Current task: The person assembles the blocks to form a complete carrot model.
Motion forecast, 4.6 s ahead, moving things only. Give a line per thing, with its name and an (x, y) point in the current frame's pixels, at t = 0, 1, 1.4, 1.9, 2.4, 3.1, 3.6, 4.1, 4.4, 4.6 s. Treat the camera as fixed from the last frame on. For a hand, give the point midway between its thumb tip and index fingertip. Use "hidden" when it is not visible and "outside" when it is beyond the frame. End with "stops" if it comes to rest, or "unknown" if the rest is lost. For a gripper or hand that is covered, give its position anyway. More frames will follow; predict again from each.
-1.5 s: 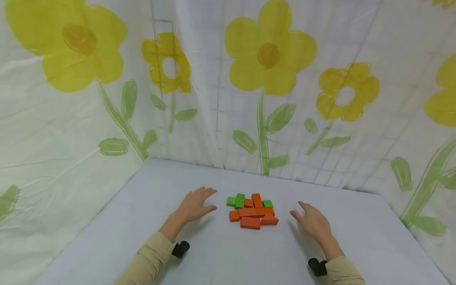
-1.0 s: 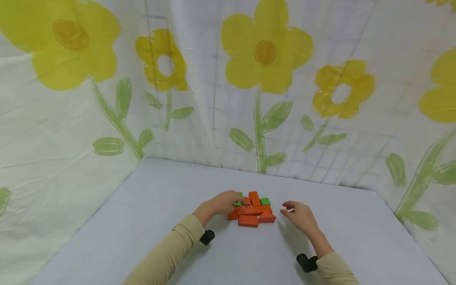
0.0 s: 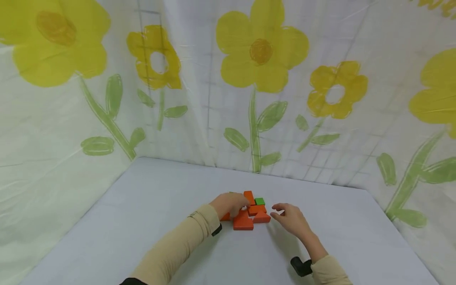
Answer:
orange rectangular block: (242, 215) (239, 216) (230, 232) (231, 234) (234, 233) stops
orange rectangular block: (243, 224) (246, 229) (245, 228) (245, 227) (249, 232) stops
left hand: (237, 213) (236, 218) (227, 234) (228, 234) (230, 233) (233, 234) stops
right hand: (269, 212) (257, 224) (249, 230) (243, 231) (244, 233) (242, 234) (256, 208) (253, 210) (258, 206) (260, 213)

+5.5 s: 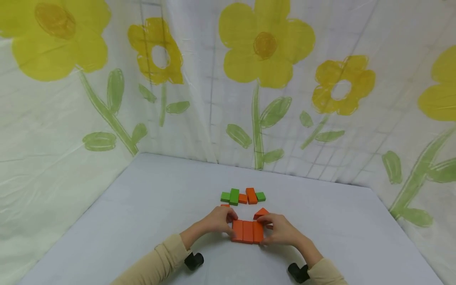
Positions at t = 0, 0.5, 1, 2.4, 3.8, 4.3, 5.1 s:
small orange square block: (242, 199) (242, 199) (242, 199) (245, 208) (241, 246) stops
right hand: (255, 233) (255, 233) (253, 226) (243, 209) (240, 251) (240, 244) (224, 208)

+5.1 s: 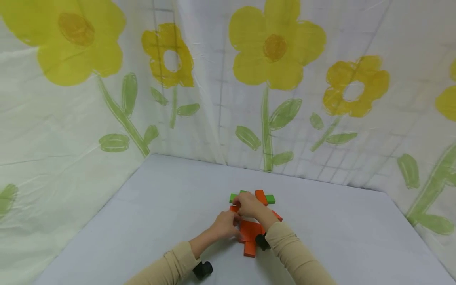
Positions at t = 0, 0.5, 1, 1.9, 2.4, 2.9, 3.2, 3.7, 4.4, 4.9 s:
small orange square block: (234, 208) (247, 201) (263, 232) (261, 251) stops
right hand: (233, 209) (245, 204) (261, 235) (259, 255) (258, 254) (247, 253) (247, 251) (263, 201) stops

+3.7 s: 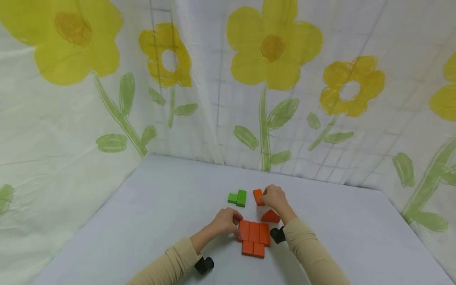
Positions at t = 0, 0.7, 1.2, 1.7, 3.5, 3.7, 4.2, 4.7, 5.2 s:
orange rectangular block: (259, 197) (256, 198) (256, 195) (256, 236) (252, 260) stops
orange triangular block: (270, 216) (270, 216) (270, 216) (270, 216) (270, 216) (270, 216) (269, 215) (275, 215) (262, 232)
right hand: (261, 200) (258, 202) (258, 201) (258, 242) (259, 244) (271, 220) (268, 214) (274, 216) (264, 233)

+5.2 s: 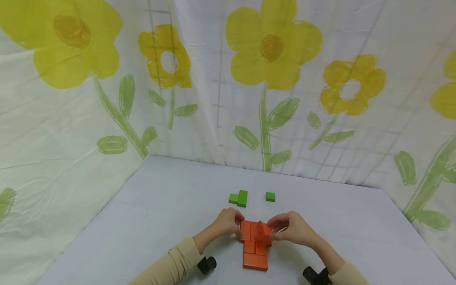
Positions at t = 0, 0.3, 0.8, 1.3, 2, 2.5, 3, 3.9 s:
orange triangular block: (263, 232) (256, 266) (256, 272) stops
green rectangular block: (243, 198) (243, 198) (243, 198) (243, 198) (243, 198) (241, 201) (242, 199) (254, 214)
right hand: (265, 233) (257, 266) (252, 274) (252, 271) (256, 255) (240, 200) (238, 200) (256, 216)

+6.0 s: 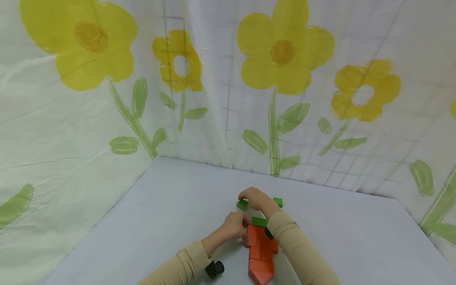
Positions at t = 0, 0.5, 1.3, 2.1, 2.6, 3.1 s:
small green square block: (242, 204) (251, 210) stops
right hand: (242, 201) (251, 209) (252, 211) (276, 203) (271, 210) unknown

